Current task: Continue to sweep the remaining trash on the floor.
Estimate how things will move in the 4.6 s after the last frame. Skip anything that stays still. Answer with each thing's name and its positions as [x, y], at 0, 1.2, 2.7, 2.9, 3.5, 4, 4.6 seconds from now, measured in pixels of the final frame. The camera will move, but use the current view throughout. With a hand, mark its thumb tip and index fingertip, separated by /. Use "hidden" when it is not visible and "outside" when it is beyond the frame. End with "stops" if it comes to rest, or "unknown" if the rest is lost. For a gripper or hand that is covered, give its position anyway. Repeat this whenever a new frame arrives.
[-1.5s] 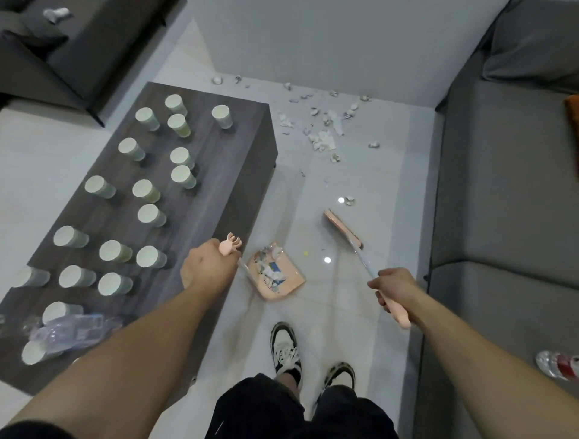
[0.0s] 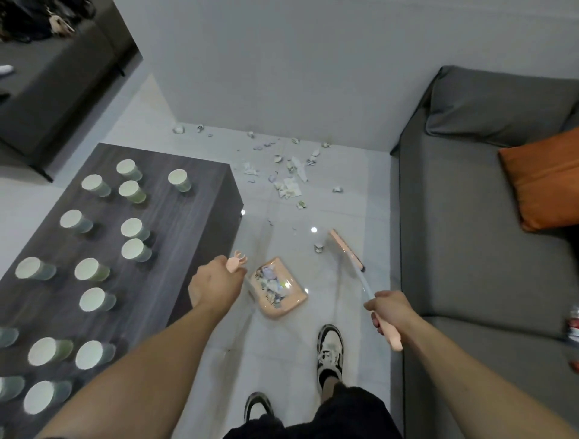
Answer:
pink broom with gray shaft: [358, 273] [309, 308] [328, 209] [310, 196] [306, 215] [320, 176] [347, 202]
pink long-handled dustpan: [274, 287] [277, 281] [270, 219] [267, 211] [267, 208] [305, 201] [313, 215]
left hand: [240, 266]/[228, 276] [266, 240]/[253, 244] [243, 197]/[236, 206] [246, 195]/[237, 203] [245, 185]/[237, 192] [265, 215]/[264, 226] [275, 214]/[276, 223]
right hand: [370, 310]/[369, 305] [332, 347]/[336, 334] [344, 227]/[345, 222] [327, 213]/[327, 210] [344, 220]/[343, 218] [347, 180]/[339, 176] [380, 196]/[375, 197]

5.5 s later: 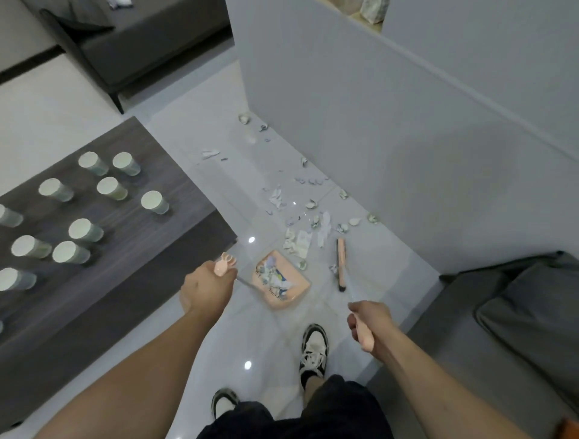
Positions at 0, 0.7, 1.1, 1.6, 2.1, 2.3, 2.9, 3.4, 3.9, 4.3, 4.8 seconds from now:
pink broom with gray shaft: [348, 288] [392, 239] [352, 252] [329, 251] [293, 270] [303, 265] [382, 212] [340, 195] [354, 170] [327, 155] [300, 137]
pink long-handled dustpan: [277, 280] [290, 247] [289, 245] [263, 241] [250, 249] [249, 247] [293, 226] [299, 225] [268, 216] [275, 177] [267, 174]
pile of paper scraps: [300, 238] [300, 238] [299, 239] [298, 243] [276, 269] [275, 264] [282, 257] [285, 256] [267, 254] [269, 235] [269, 233]
left hand: [230, 265]/[222, 281] [243, 238]/[235, 254] [247, 229]/[240, 243] [227, 230]/[219, 243] [225, 225]/[220, 234] [222, 224]/[217, 233] [254, 222]/[251, 231] [253, 228]/[254, 240] [225, 223]/[227, 236] [241, 186]/[242, 199] [235, 182]/[235, 192]
right hand: [351, 310]/[352, 313] [392, 261]/[394, 262] [370, 278]/[370, 272] [341, 277]/[346, 269] [321, 294]/[325, 284] [334, 292]/[338, 282] [386, 233]/[388, 233] [368, 213]/[370, 215] [361, 189]/[362, 189] [342, 174]/[344, 169] [321, 152]/[318, 148]

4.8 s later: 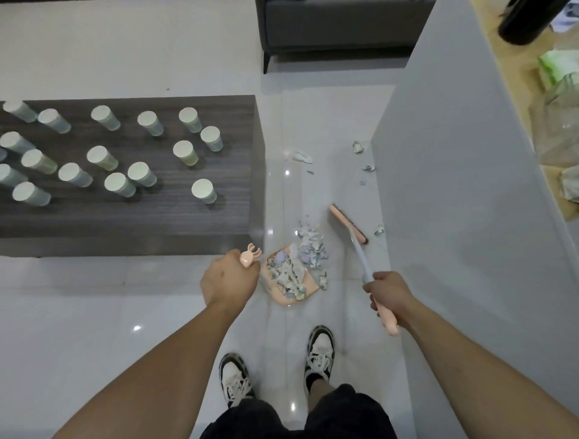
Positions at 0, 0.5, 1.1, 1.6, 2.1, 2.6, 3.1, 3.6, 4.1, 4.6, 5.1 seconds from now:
pink broom with gray shaft: [360, 253] [332, 244] [341, 291] [312, 326] [338, 317] [368, 331] [292, 337] [314, 305] [372, 271] [385, 315] [378, 266]
pink long-handled dustpan: [288, 275] [284, 277] [293, 284] [279, 297] [272, 311] [280, 310] [267, 316] [276, 286] [299, 267] [295, 285] [314, 270]
pile of paper scraps: [289, 272] [286, 275] [297, 281] [282, 295] [274, 309] [283, 309] [269, 316] [279, 285] [301, 265] [298, 282] [316, 267]
left hand: [249, 260]/[241, 271] [247, 267]/[242, 277] [257, 263]/[250, 271] [249, 266]/[240, 276] [231, 289]/[221, 298] [240, 288]/[229, 298] [239, 288]/[228, 296] [242, 257]/[231, 268] [259, 240]/[250, 250] [258, 250]/[245, 263] [268, 234]/[260, 248]
right hand: [368, 290]/[369, 281] [349, 279]/[353, 263] [370, 336]/[367, 317] [333, 371]/[330, 361] [362, 372]/[365, 357] [371, 371]/[374, 364] [305, 377]/[303, 373] [334, 337]/[334, 337] [389, 308]/[390, 309] [379, 332]/[378, 330] [385, 302]/[386, 302]

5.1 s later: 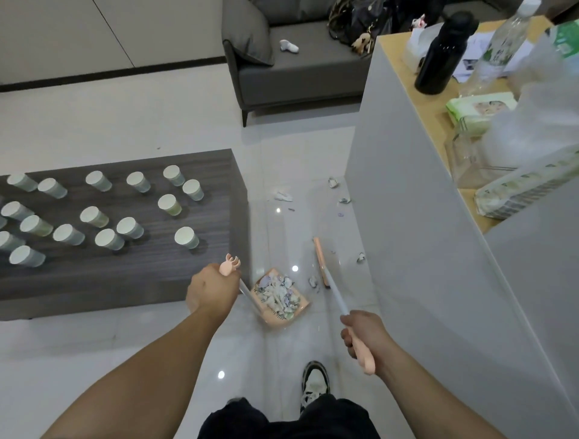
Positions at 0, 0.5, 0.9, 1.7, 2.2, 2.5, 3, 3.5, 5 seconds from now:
pink broom with gray shaft: [335, 290] [339, 319] [303, 305] [284, 268] [301, 266] [302, 252] [333, 230] [323, 193] [304, 141]
pink long-handled dustpan: [277, 299] [288, 241] [286, 221] [263, 190] [262, 187] [256, 192] [261, 201] [267, 189] [273, 159]
pile of paper scraps: [279, 296] [290, 238] [287, 219] [265, 188] [264, 185] [258, 190] [262, 199] [269, 187] [274, 157]
left hand: [234, 270]/[227, 283] [250, 226]/[244, 234] [255, 202]/[247, 208] [236, 178]/[231, 186] [234, 175]/[229, 184] [228, 179]/[222, 188] [236, 176]/[230, 181] [242, 173]/[235, 184] [250, 147]/[244, 159]
right hand: [344, 322]/[345, 322] [337, 346]/[335, 347] [308, 329]/[308, 330] [295, 298]/[299, 294] [308, 308]/[313, 302] [301, 282]/[310, 279] [325, 254]/[324, 254] [322, 201]/[323, 197] [320, 151]/[325, 148]

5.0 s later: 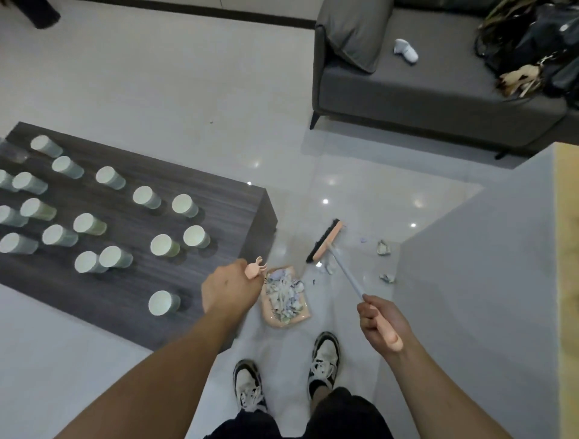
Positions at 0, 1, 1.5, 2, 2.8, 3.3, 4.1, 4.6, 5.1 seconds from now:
pink broom with gray shaft: [345, 270] [384, 282] [335, 349] [347, 356] [358, 369] [367, 334] [360, 412] [324, 395] [336, 362]
pink long-handled dustpan: [283, 296] [287, 295] [254, 323] [246, 334] [268, 332] [270, 323] [247, 340] [248, 340] [244, 336]
pile of paper scraps: [285, 294] [289, 293] [256, 321] [250, 332] [271, 330] [274, 322] [252, 338] [251, 338] [247, 335]
left hand: [256, 270]/[243, 278] [260, 264]/[248, 270] [237, 287]/[231, 285] [226, 306]/[220, 305] [249, 302]/[242, 306] [250, 302]/[238, 306] [224, 289]/[215, 292] [218, 304]/[212, 303] [221, 300]/[212, 302]
right hand: [360, 299]/[369, 302] [392, 324]/[396, 317] [357, 412]/[362, 382] [356, 434]/[369, 406] [363, 427]/[372, 407] [370, 395]/[381, 376] outside [321, 435]/outside [338, 409]/[339, 402]

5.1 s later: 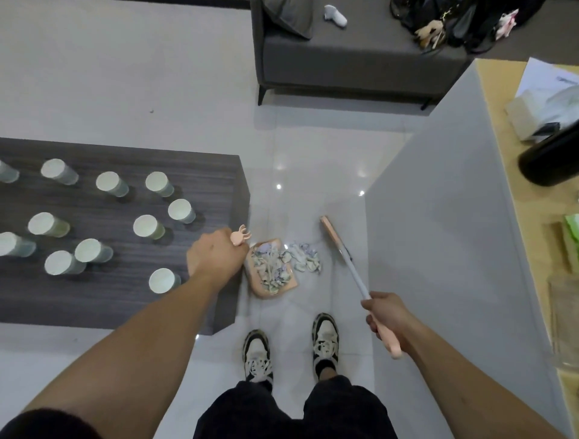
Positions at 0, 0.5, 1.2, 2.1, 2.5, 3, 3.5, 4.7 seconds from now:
pink broom with gray shaft: [353, 270] [303, 289] [316, 279] [311, 293] [326, 263] [295, 271] [317, 264] [298, 281]
right hand: [366, 303]/[364, 300] [322, 322]/[319, 316] [345, 313]/[345, 304] [341, 330]/[338, 320] [350, 296]/[354, 281] [319, 305]/[319, 296] [338, 302]/[342, 288] [325, 315]/[326, 303]

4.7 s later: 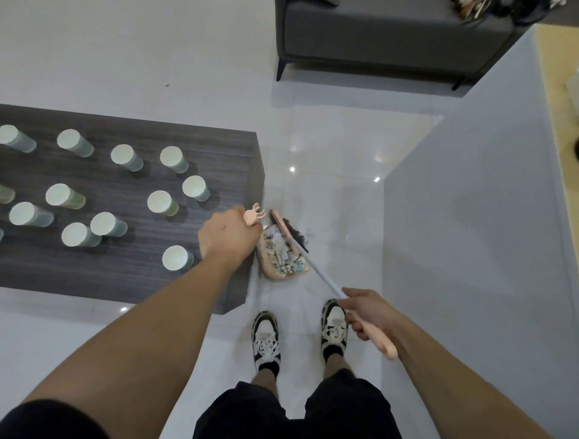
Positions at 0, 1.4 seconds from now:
pink broom with gray shaft: [315, 266] [338, 268]
right hand: [342, 302]/[343, 290] [357, 319]/[350, 322]

